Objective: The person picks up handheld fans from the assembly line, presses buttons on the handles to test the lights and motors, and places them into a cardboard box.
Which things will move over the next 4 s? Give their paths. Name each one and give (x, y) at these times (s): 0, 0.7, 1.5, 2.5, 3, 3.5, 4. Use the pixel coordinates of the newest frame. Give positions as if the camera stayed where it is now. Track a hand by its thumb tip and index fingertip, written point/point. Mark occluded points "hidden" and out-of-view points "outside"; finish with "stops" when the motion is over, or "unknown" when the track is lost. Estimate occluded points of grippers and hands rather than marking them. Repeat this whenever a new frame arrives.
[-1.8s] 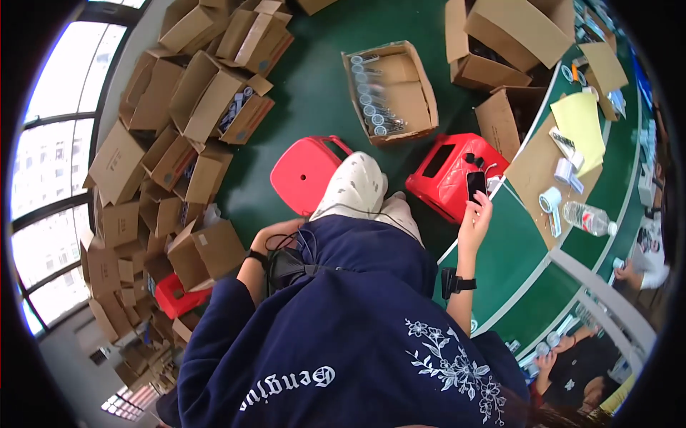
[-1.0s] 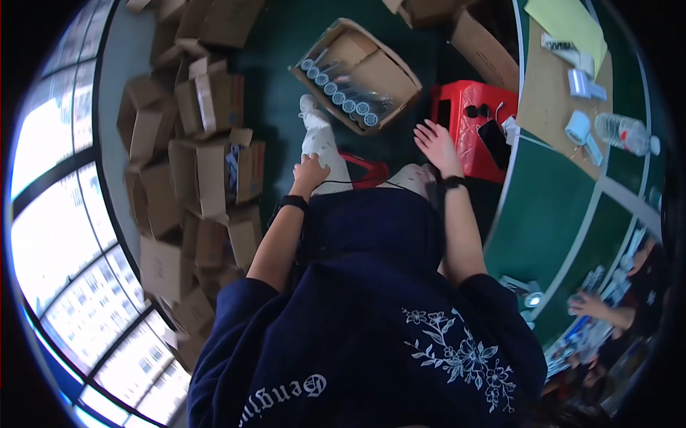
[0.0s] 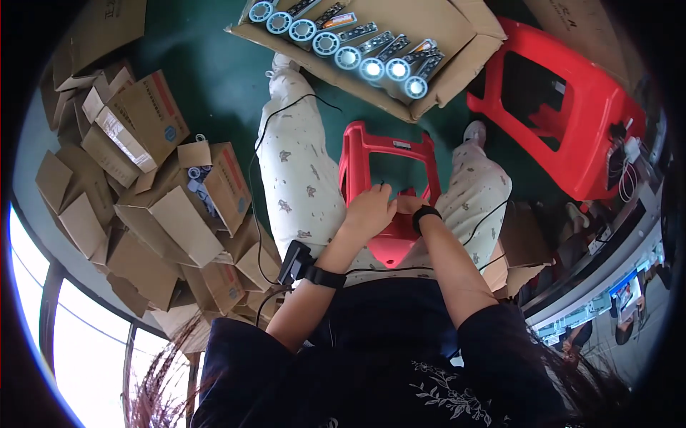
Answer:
first bunch of light blue fans: (392, 62) (392, 62) (392, 62) (380, 54) (475, 57) hidden (664, 203)
left hand: (392, 202)/(385, 193) (389, 146)/(385, 128) (431, 140)/(433, 124) (402, 62)/(388, 33) (401, 53)/(384, 31) unknown
right hand: (384, 205)/(391, 204) (464, 90)/(449, 87) (411, 164)/(407, 154) (588, 169)/(578, 131) (534, 140)/(520, 120) (513, 114)/(508, 105) (497, 115)/(491, 107)

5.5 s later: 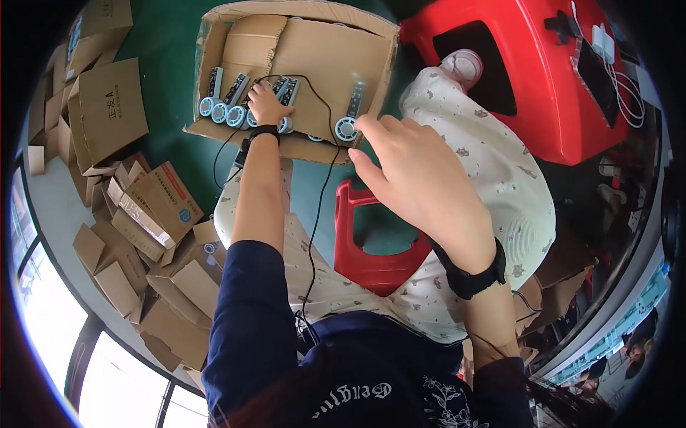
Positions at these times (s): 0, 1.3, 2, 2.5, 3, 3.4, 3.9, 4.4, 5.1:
second bunch of light blue fans: (265, 107) (296, 118) (268, 104) hidden hidden hidden hidden hidden hidden
left hand: (289, 106)/(263, 84) (303, 125)/(282, 97) (250, 91)/(257, 88) unknown
right hand: (364, 153)/(373, 131) (354, 150)/(368, 141) (354, 137)/(358, 122) (356, 119)/(362, 104) (356, 124)/(362, 109) (368, 129)/(378, 120) (390, 135)/(397, 116) (380, 138)/(386, 114) (358, 166)/(361, 144)

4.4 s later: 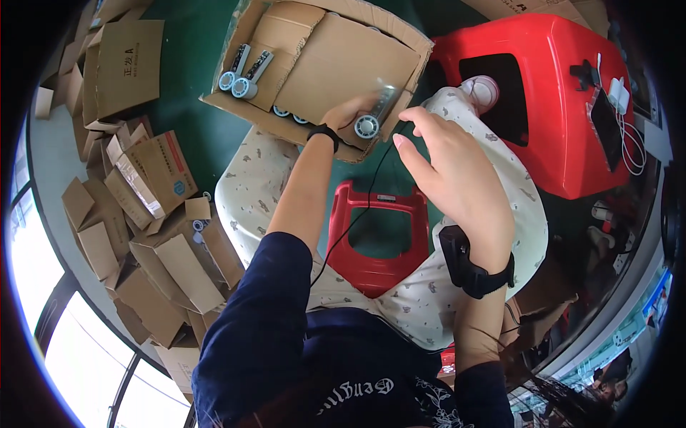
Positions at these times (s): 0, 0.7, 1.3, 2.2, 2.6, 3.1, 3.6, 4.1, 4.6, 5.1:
third bunch of light blue fans: (242, 75) (242, 75) (255, 70) (273, 83) (301, 82) hidden hidden hidden hidden hidden
cardboard divider sheet: (327, 66) (327, 66) (327, 66) (327, 66) (327, 66) (327, 66) (327, 66) (327, 66) (323, 64) (207, 93)
left hand: (380, 99)/(386, 102) (323, 72)/(309, 68) (290, 54)/(279, 62) (290, 78)/(258, 71) (301, 62)/(305, 65) unknown
right hand: (406, 140)/(414, 120) (378, 163)/(384, 143) (378, 177)/(379, 154) (371, 166)/(375, 147) (360, 158)/(371, 149) (357, 123)/(357, 122) (406, 126)/(412, 114) (401, 153)/(409, 138) (402, 162)/(407, 141) (389, 156)/(391, 135)

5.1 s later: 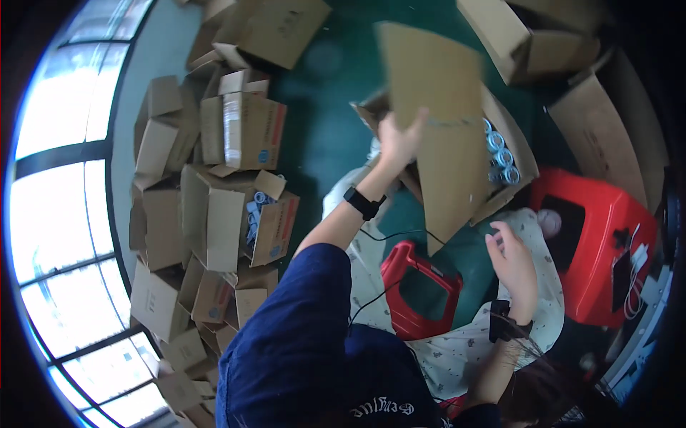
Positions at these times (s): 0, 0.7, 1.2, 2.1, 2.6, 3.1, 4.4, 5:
cardboard divider sheet: (437, 128) (87, 169) hidden hidden hidden hidden hidden hidden
light blue handheld fan: hidden hidden hidden (592, 397) (590, 412) (586, 413) outside hidden
left hand: (424, 113)/(418, 107) (147, 165)/(166, 161) (567, 328)/(571, 311) (583, 395)/(599, 376) (583, 403)/(587, 395) (575, 409)/(581, 397) (564, 420)/(581, 407) unknown
right hand: (491, 238)/(496, 226) (511, 254)/(506, 243) (489, 416)/(500, 391) outside unknown

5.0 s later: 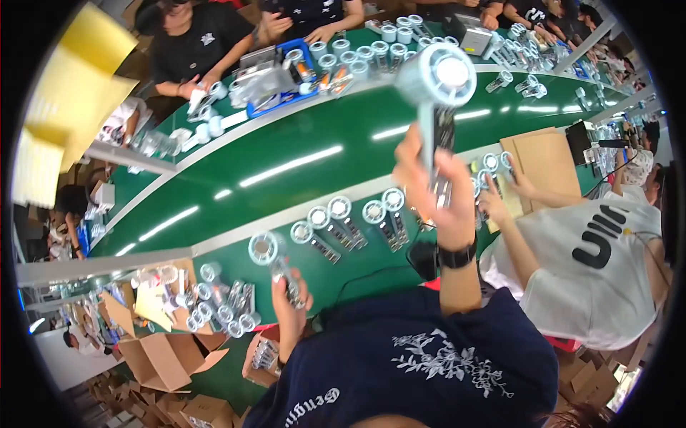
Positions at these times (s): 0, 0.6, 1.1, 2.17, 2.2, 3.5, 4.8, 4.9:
light blue handheld fan: (275, 264) (259, 285) (286, 290) (303, 293) (303, 293) (309, 295) (309, 285) (302, 284)
light blue handheld fan: (439, 112) (324, 295) (340, 295) (357, 299) (356, 299) (366, 295) (363, 272) (353, 267)
left hand: (279, 276)/(286, 258) (259, 304)/(274, 270) (285, 318)/(295, 279) (309, 322)/(317, 292) (309, 321)/(317, 291) (309, 322)/(318, 287) (313, 308)/(310, 276) (307, 304)/(305, 276)
right hand: (447, 150)/(414, 144) (322, 327)/(309, 314) (332, 330)/(318, 308) (343, 335)/(338, 297) (341, 335)/(338, 301) (350, 330)/(340, 300) (355, 301)/(339, 289) (349, 289)/(334, 285)

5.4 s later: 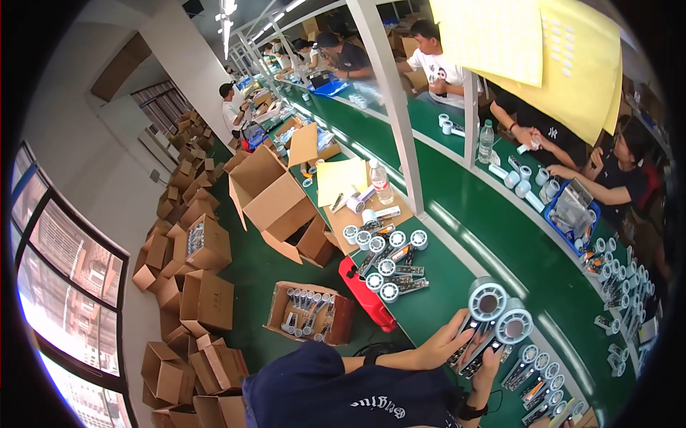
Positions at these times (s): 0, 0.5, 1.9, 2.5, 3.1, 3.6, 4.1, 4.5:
light blue handheld fan: (477, 318) (450, 304) (505, 398) (489, 412) (489, 410) outside outside outside
light blue handheld fan: (499, 338) (479, 319) outside outside (552, 425) stops
left hand: (470, 331)/(479, 312) (445, 315)/(449, 300) (497, 409)/(494, 407) (478, 417)/(482, 406) (476, 417)/(481, 406) outside/(490, 424) (543, 349)/(548, 344) (547, 270)/(549, 261)
right hand: (492, 349)/(483, 340) (466, 332)/(458, 322) (477, 426)/(475, 421) outside outside outside outside outside

